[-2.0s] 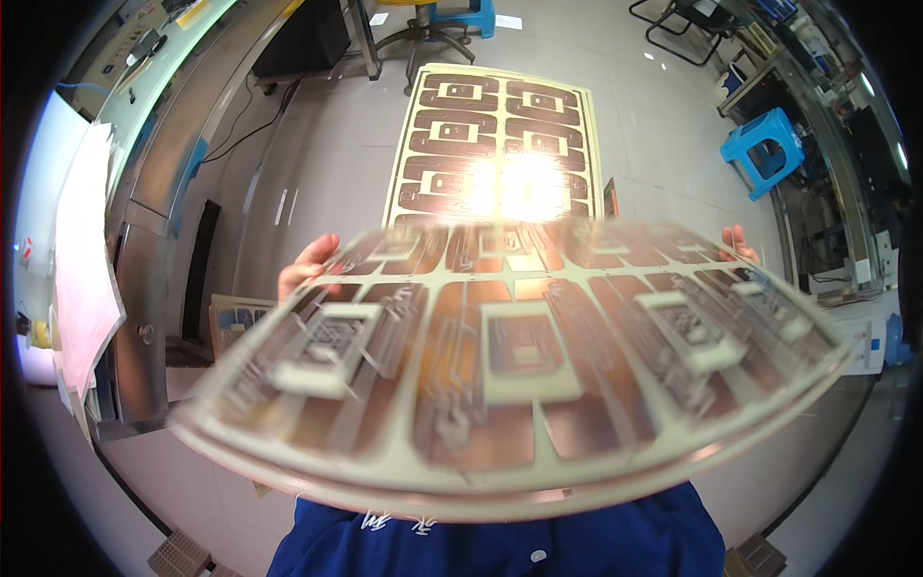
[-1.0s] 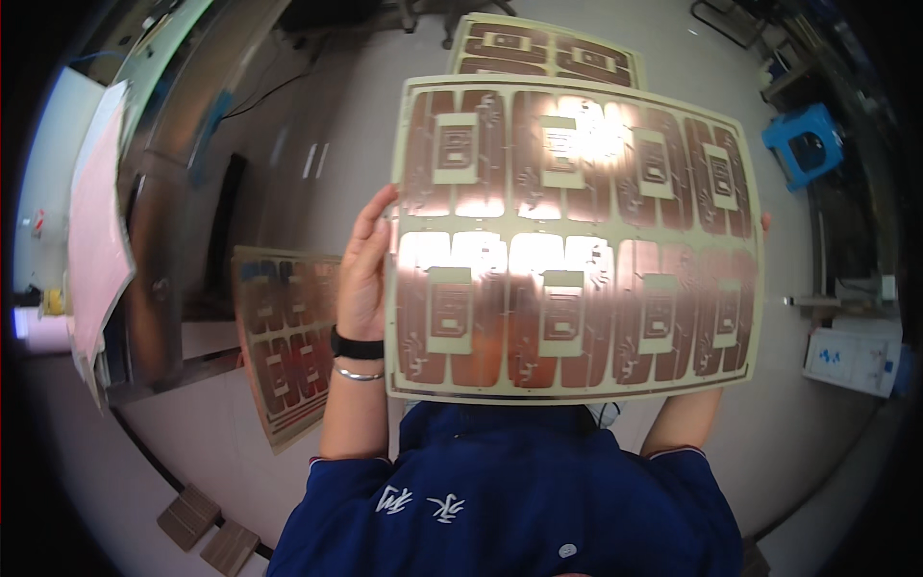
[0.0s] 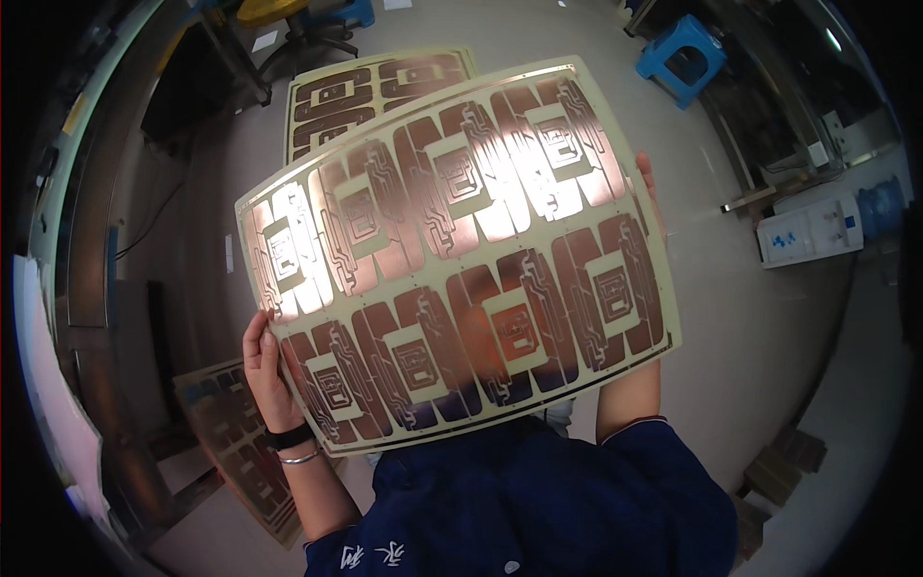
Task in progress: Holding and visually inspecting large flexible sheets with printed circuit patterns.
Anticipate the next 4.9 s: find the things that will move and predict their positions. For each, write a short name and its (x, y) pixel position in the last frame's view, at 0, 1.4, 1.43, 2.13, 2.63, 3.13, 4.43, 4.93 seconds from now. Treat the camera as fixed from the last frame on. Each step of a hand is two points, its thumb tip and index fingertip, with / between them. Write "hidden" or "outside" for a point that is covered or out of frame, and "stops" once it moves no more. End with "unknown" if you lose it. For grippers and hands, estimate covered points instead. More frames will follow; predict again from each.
pale green sheet with copper circuit patterns: (451, 263) (491, 207) (493, 210) (471, 148) (461, 165) (468, 163) (455, 57) (464, 144)
left hand: (265, 336)/(261, 315) (309, 337)/(336, 301) (302, 331)/(336, 295) (360, 309)/(375, 283) (340, 307)/(356, 285) (304, 307)/(314, 289) (357, 271)/(371, 217) (333, 291)/(341, 258)
right hand: (638, 186)/(621, 162) (636, 209)/(611, 199) (628, 213)/(610, 205) (688, 198)/(670, 177) (687, 209)/(671, 187) (691, 200)/(667, 182) (609, 213)/(583, 195) (689, 176)/(650, 156)

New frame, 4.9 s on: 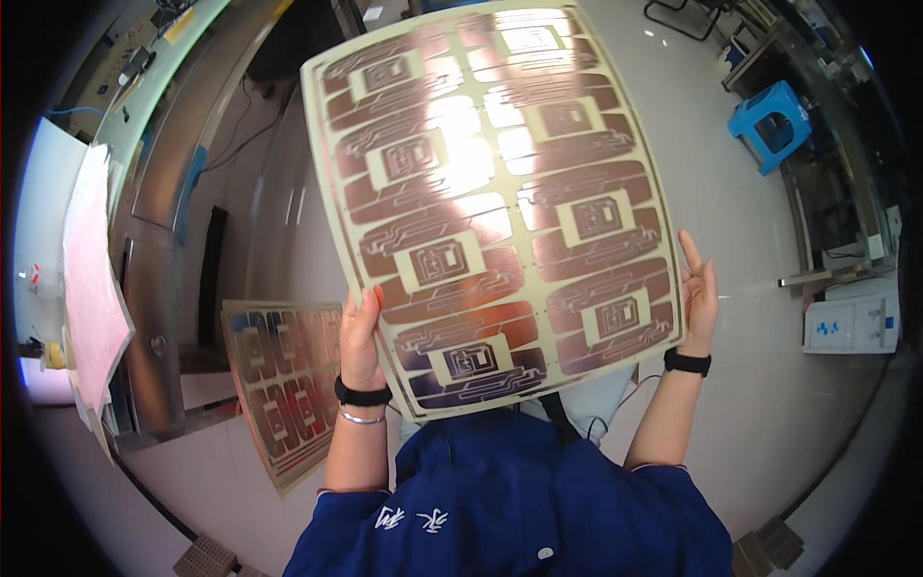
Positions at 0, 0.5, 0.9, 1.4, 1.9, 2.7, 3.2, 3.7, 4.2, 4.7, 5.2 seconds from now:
pale green sheet with copper circuit patterns: (505, 195) (526, 220) (516, 240) (515, 215) (547, 184) (497, 98) (576, 246) (552, 248) (561, 279) (557, 163) (559, 226)
left hand: (370, 292)/(383, 266) (388, 282)/(396, 262) (376, 281)/(387, 265) (380, 299)/(383, 275) (396, 307)/(403, 295) (356, 242)/(345, 225) (371, 249)/(392, 216) (389, 256)/(396, 225) (384, 246)/(409, 218) (432, 298)/(446, 271) (358, 293)/(376, 280)
right hand: (715, 261)/(683, 234) (677, 265)/(656, 248) (673, 264)/(653, 241) (676, 269)/(655, 263) (691, 252)/(678, 250) (759, 234)/(753, 208) (718, 211)/(684, 183) (711, 230)/(678, 211) (695, 234)/(681, 250) (700, 261)/(688, 243) (741, 283)/(725, 258)

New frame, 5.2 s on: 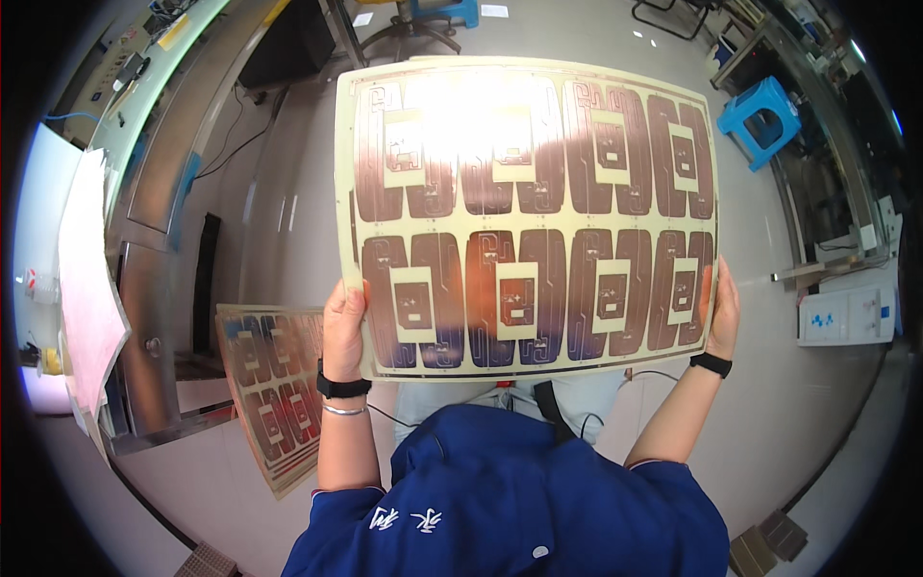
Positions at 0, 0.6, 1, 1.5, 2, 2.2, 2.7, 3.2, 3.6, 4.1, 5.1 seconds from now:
pale green sheet with copper circuit patterns: (548, 221) (554, 221) (562, 220) (554, 217) (571, 232) (554, 171) (509, 165) (560, 205) (552, 126) (554, 170) (587, 164)
left hand: (353, 290)/(370, 277) (329, 286)/(349, 275) (331, 286)/(352, 280) (331, 285)/(349, 278) (316, 271)/(348, 261) (316, 272)/(346, 238) (383, 296)/(392, 263) (340, 271)/(384, 243) (462, 299)/(456, 258) (378, 288)/(383, 261) (343, 281)/(362, 271)
right hand: (729, 272)/(713, 249) (721, 277)/(711, 248) (715, 281)/(709, 253) (723, 283)/(703, 259) (710, 275)/(690, 252) (679, 263)/(668, 250) (718, 260)/(689, 227) (680, 261)/(661, 245) (653, 263)/(643, 230) (732, 278)/(738, 248) (743, 270)/(739, 238)

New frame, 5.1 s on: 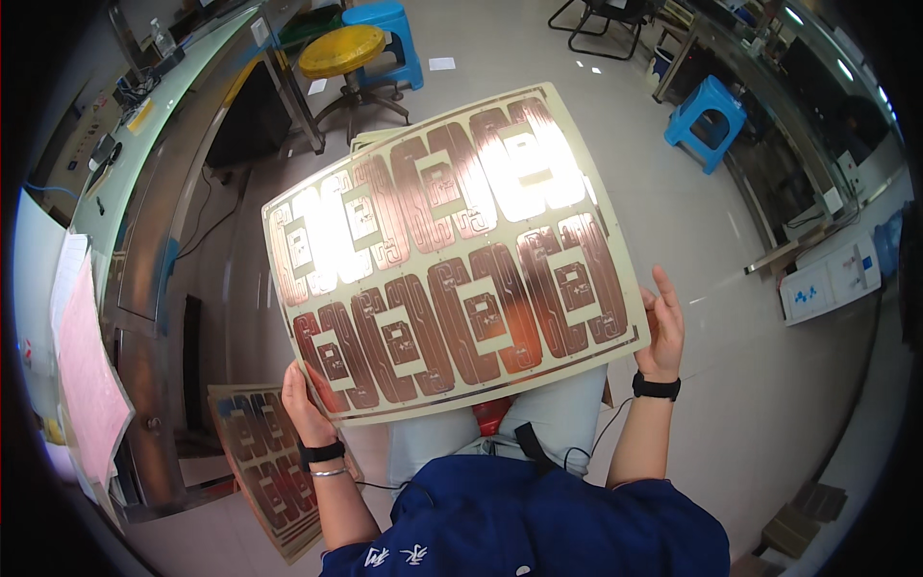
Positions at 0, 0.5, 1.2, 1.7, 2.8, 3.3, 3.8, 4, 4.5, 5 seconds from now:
pale green sheet with copper circuit patterns: (450, 252) (416, 314) (305, 429) (296, 455) (260, 451) stops
pale green sheet with copper circuit patterns: (378, 138) (378, 138) (378, 138) (378, 138) (370, 240) (385, 251) (404, 262) (390, 248) (394, 269) (384, 289)
left hand: (291, 370)/(307, 359) (271, 371)/(289, 358) (348, 472)/(348, 461) (327, 507)/(325, 493) (323, 343)/(326, 333) (351, 367)/(348, 341) (318, 392)/(317, 357) (337, 387)/(336, 345) (329, 384)/(331, 359) (307, 378)/(310, 353)
right hand: (661, 300)/(655, 268) (630, 278)/(595, 271) (315, 417)/(313, 410) (359, 386)/(345, 370) (536, 316)/(538, 286) (594, 293)/(584, 275) (602, 298)/(589, 279) (573, 301)/(562, 279) (643, 282)/(628, 260) (650, 290)/(648, 261)

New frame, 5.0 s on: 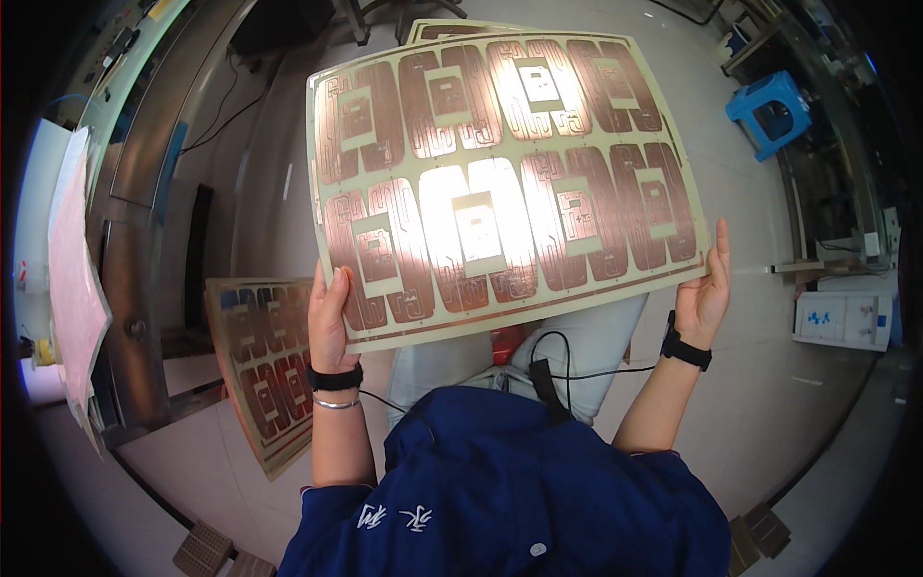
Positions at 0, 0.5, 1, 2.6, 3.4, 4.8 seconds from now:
pale green sheet with copper circuit patterns: (505, 159) (498, 160) (505, 161) (517, 175) (496, 183) (565, 189)
left hand: (337, 270)/(344, 242) (334, 272)/(336, 242) (320, 278)/(320, 249) (356, 285)/(368, 268) (349, 278)/(355, 251) (417, 291)/(435, 259)
right hand: (717, 250)/(719, 222) (712, 248)/(713, 221) (717, 254)/(713, 226) (701, 242)/(667, 224) (680, 241)/(651, 229) (743, 263)/(738, 236)

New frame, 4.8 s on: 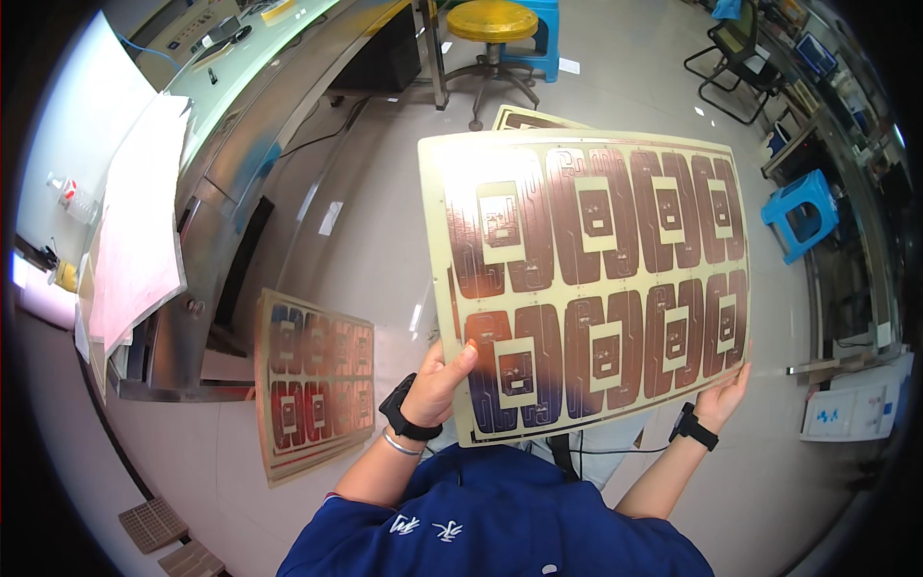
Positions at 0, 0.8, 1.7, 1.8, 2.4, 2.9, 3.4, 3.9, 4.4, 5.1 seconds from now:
pale green sheet with copper circuit patterns: (603, 286) (588, 281) (585, 263) (587, 260) (595, 278) (565, 183) (605, 270) (589, 282) (587, 284) (599, 265)
left hand: (471, 349)/(488, 327) (427, 317)/(459, 310) (389, 311)/(404, 306) (386, 311)/(400, 303) (359, 289)/(393, 282) (524, 332)/(522, 293) (462, 319)/(478, 300) (449, 313)/(465, 310) (444, 312)/(458, 307) (469, 333)/(469, 316)
right hand: (749, 361)/(747, 337) (750, 356)/(739, 334) (746, 350)/(733, 326) (747, 350)/(731, 326) (733, 353)/(716, 330) (652, 356)/(635, 325) (725, 326)/(700, 311) (703, 328)/(691, 302) (701, 326)/(686, 302) (702, 338)/(694, 319)

